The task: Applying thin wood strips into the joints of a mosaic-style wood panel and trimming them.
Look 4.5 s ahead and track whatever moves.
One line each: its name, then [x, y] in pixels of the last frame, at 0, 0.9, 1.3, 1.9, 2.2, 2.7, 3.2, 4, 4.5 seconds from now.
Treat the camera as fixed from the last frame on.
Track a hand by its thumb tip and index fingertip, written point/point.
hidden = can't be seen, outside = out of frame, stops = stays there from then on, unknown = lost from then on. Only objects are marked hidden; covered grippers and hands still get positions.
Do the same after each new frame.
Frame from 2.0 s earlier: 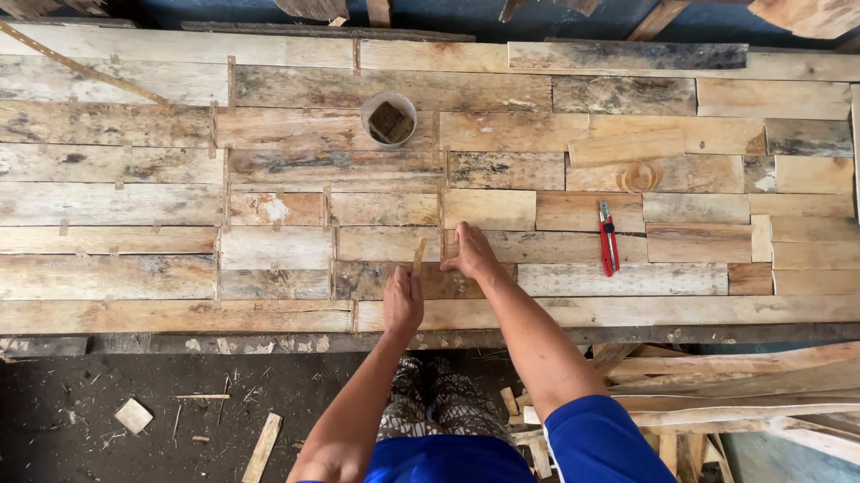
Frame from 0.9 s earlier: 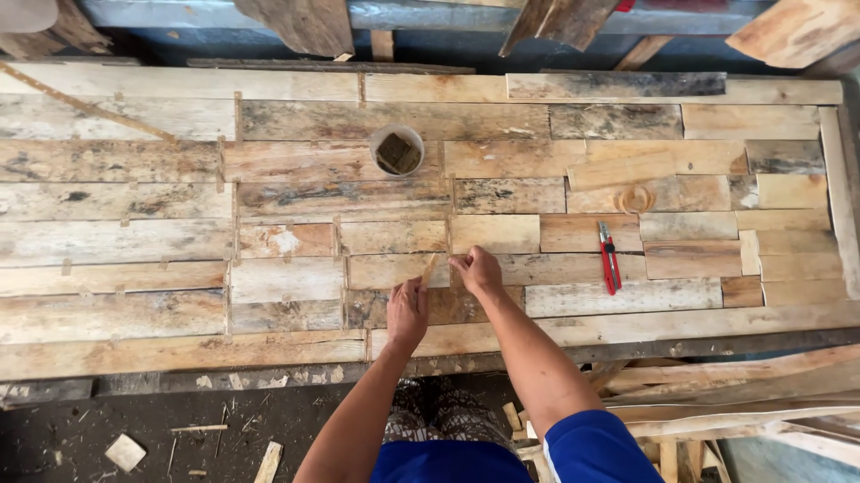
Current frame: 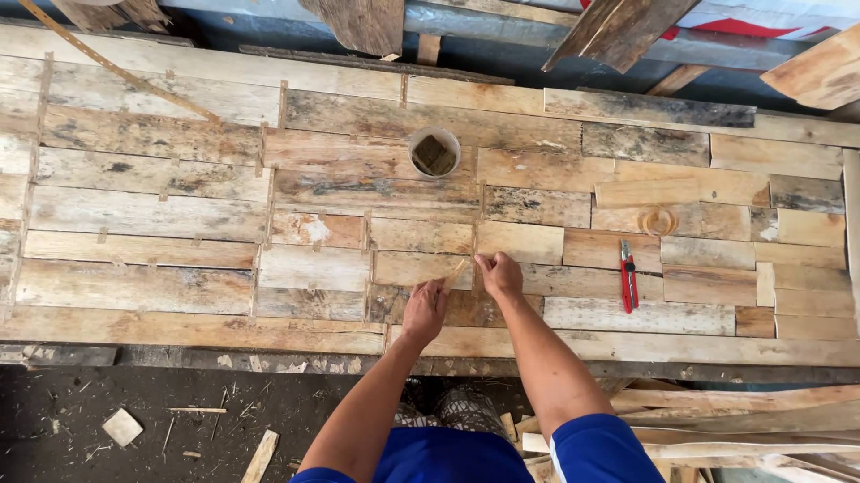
small plastic cup with brown sponge: [434, 153] [434, 153] [434, 153] [432, 161] [453, 174] [515, 209] [521, 204] [518, 207] [513, 207]
short thin tan strip: [454, 275] [433, 258] [433, 245] [415, 225] [436, 224] [491, 228] [501, 227] [515, 203] [509, 200]
left hand: [446, 290]/[442, 286] [434, 274]/[434, 281] [435, 259]/[433, 265] [416, 235]/[416, 239] [433, 238]/[431, 237] [482, 242]/[478, 249] [494, 239]/[491, 245] [508, 211]/[501, 218] [505, 207]/[492, 210]
right hand: [475, 255]/[491, 268] [485, 264]/[488, 270] [468, 232]/[466, 233] [444, 175]/[444, 183] [466, 188]/[463, 196] [528, 222]/[522, 230] [521, 218]/[522, 207] [525, 202]/[542, 190] [505, 202]/[528, 194]

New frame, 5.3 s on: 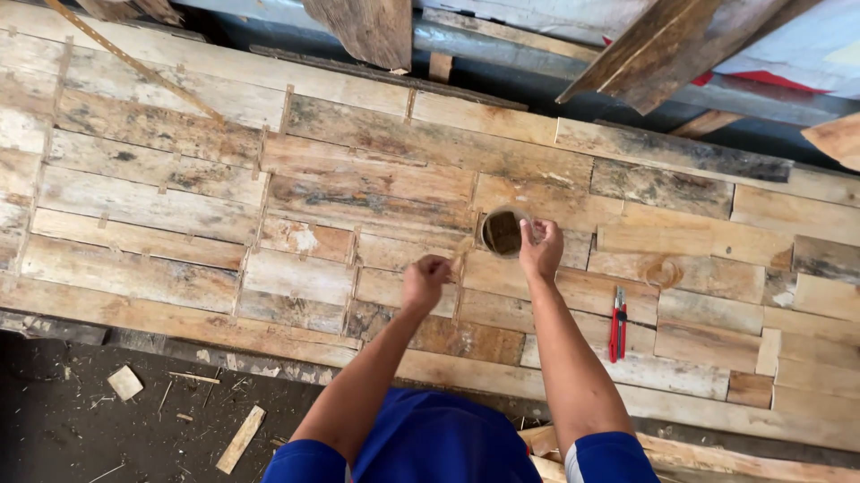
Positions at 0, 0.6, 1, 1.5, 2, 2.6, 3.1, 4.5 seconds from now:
short thin tan strip: [458, 254] [388, 292] [400, 300] [400, 295] [400, 295] [402, 295] [402, 295] [390, 287]
left hand: [448, 263]/[449, 264] [385, 302]/[385, 306] [393, 310]/[392, 316] [395, 306]/[397, 310] [395, 305]/[396, 310] [396, 307]/[399, 311] [397, 306]/[399, 311] [377, 296]/[373, 294]
right hand: [522, 222]/[534, 225] [471, 276]/[469, 271] [441, 289]/[444, 284] [408, 283]/[415, 280] [402, 279]/[415, 280] [401, 282]/[420, 284] [401, 287]/[422, 283] [405, 275]/[421, 279]

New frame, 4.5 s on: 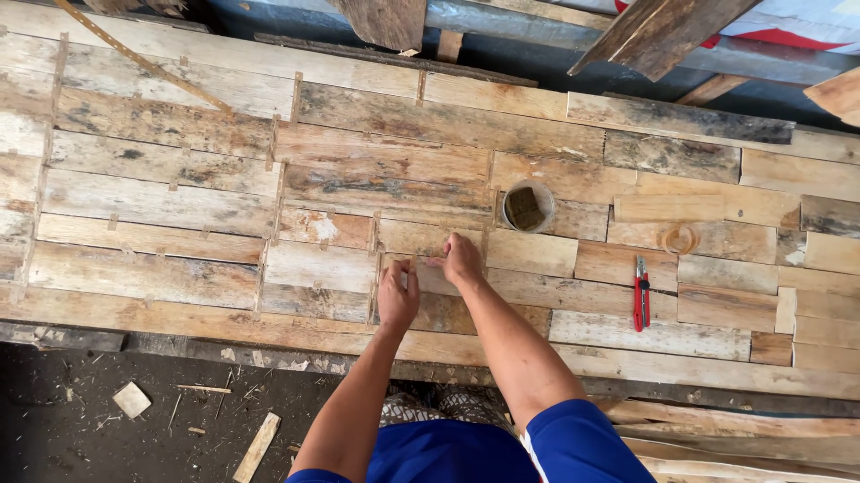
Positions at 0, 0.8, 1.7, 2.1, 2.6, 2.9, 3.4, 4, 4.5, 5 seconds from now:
short thin tan strip: [421, 262] [422, 257] [430, 296] [447, 308] [513, 257] [536, 224] [537, 213] [496, 218] [419, 277] [431, 329]
left hand: [412, 269]/[408, 268] [416, 269]/[412, 270] [426, 301]/[425, 301] [442, 314]/[439, 311] [503, 260]/[500, 259] [526, 228]/[518, 225] [536, 213]/[527, 213] [494, 219]/[488, 213] [418, 284]/[416, 292] [426, 335]/[423, 336]
right hand: [433, 250]/[448, 253] [432, 256]/[454, 256] [436, 296]/[440, 291] [455, 301]/[460, 301] [522, 252]/[532, 247] [547, 225]/[574, 210] [533, 213]/[558, 206] [545, 203]/[558, 206] [490, 264]/[496, 258] [438, 319]/[440, 314]

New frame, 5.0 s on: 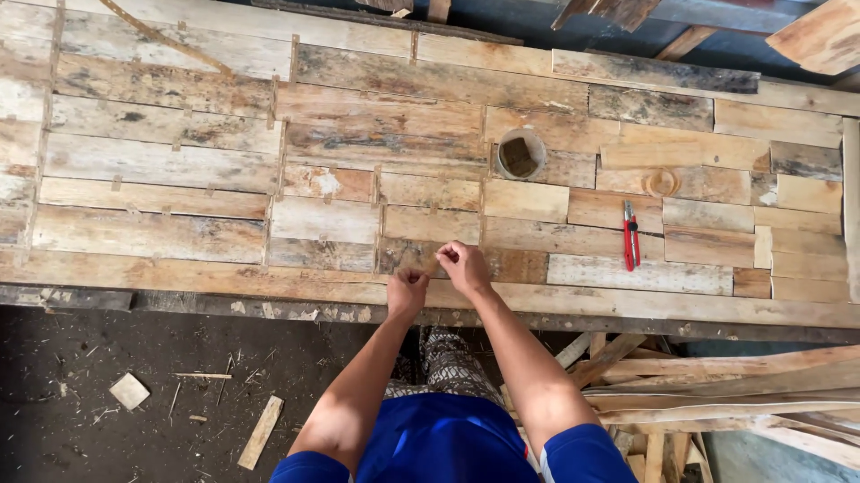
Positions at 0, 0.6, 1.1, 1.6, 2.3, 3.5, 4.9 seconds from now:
short thin tan strip: [431, 267] [436, 265] [435, 257] [435, 255] [434, 251] [435, 252] [414, 243]
left hand: [426, 274]/[424, 277] [430, 274]/[427, 275] [430, 259]/[426, 265] [429, 257]/[426, 264] [431, 257]/[428, 263] [436, 257]/[431, 259] [411, 249]/[408, 249]
right hand: [438, 255]/[440, 251] [441, 253]/[445, 252] [435, 239]/[439, 238] [434, 238]/[440, 235] [432, 235]/[449, 235] [427, 244]/[450, 235] [429, 235]/[450, 232]

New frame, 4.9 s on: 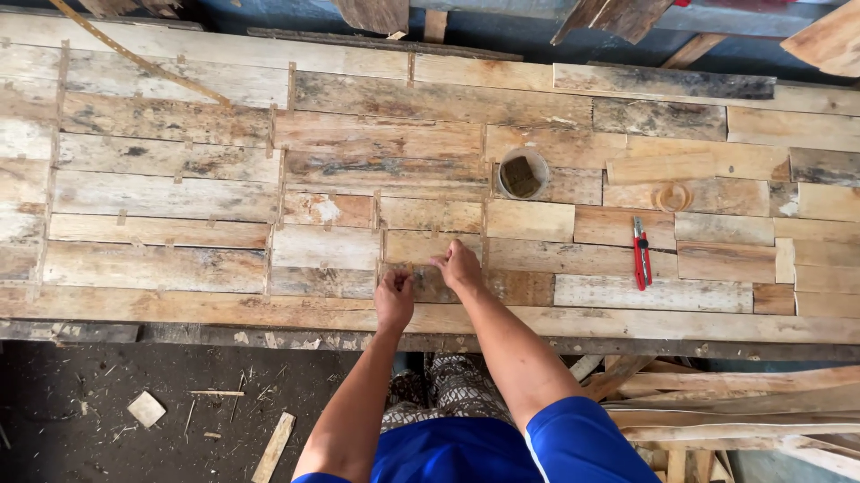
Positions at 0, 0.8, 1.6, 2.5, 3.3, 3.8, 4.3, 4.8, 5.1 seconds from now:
small plastic cup with brown sponge: [523, 173] [523, 173] [523, 173] [525, 192] stops
short thin tan strip: [414, 270] [440, 277] [528, 218] [531, 188] [526, 186] [527, 188] [526, 189] [520, 194] [512, 189]
left hand: [411, 276]/[408, 276] [438, 281]/[435, 280] [524, 222]/[522, 218] [521, 188]/[518, 193] [514, 193]/[510, 187] [510, 192]/[510, 185] [510, 195]/[509, 186] [518, 194]/[514, 187] [504, 199]/[502, 192]
right hand: [429, 260]/[450, 256] [443, 279]/[444, 278] [529, 219]/[530, 219] [539, 190]/[543, 186] [526, 190]/[547, 178] [522, 189]/[544, 181] [520, 189]/[542, 183] [523, 183]/[537, 185] [545, 173]/[555, 175]

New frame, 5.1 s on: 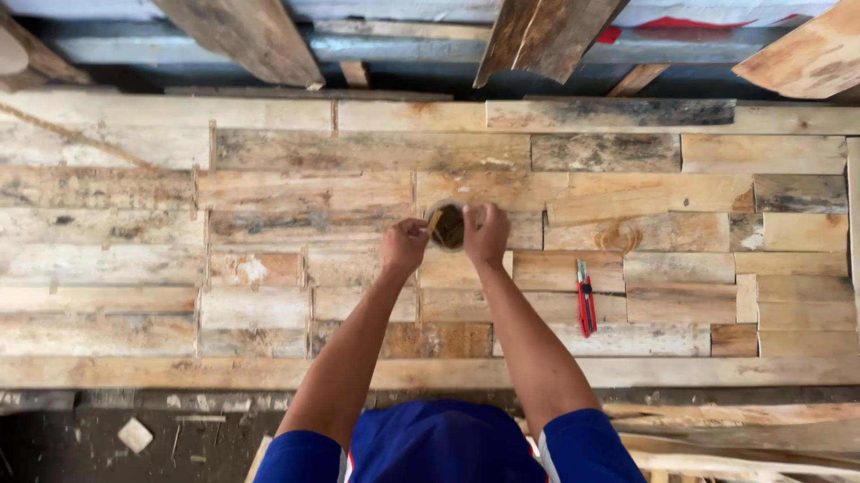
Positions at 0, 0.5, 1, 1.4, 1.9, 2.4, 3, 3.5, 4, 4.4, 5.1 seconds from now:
small plastic cup with brown sponge: [449, 224] [445, 233] [445, 233] [445, 233] [445, 233] [445, 233] [445, 233] [446, 234] [446, 238] [399, 245] [378, 251]
short thin tan strip: [434, 221] [387, 286] [382, 368] [394, 384] [411, 378] [417, 360] [423, 320] [395, 291] [391, 290] [386, 285] [459, 216]
left hand: [425, 232]/[424, 225] [380, 292]/[378, 293] [380, 376]/[378, 374] [389, 389]/[386, 386] [407, 379]/[404, 377] [420, 373]/[415, 371] [419, 329]/[419, 330] [397, 300]/[397, 302] [390, 298]/[390, 301] [383, 294]/[386, 296] [456, 227]/[457, 231]
right hand: [465, 204]/[478, 204] [390, 290]/[395, 283] [386, 358]/[389, 353] [396, 378]/[401, 374] [418, 375]/[421, 367] [442, 374]/[443, 366] [449, 320]/[454, 311] [462, 248]/[465, 240] [463, 252]/[473, 245] [419, 257]/[428, 247] [482, 208]/[488, 199]

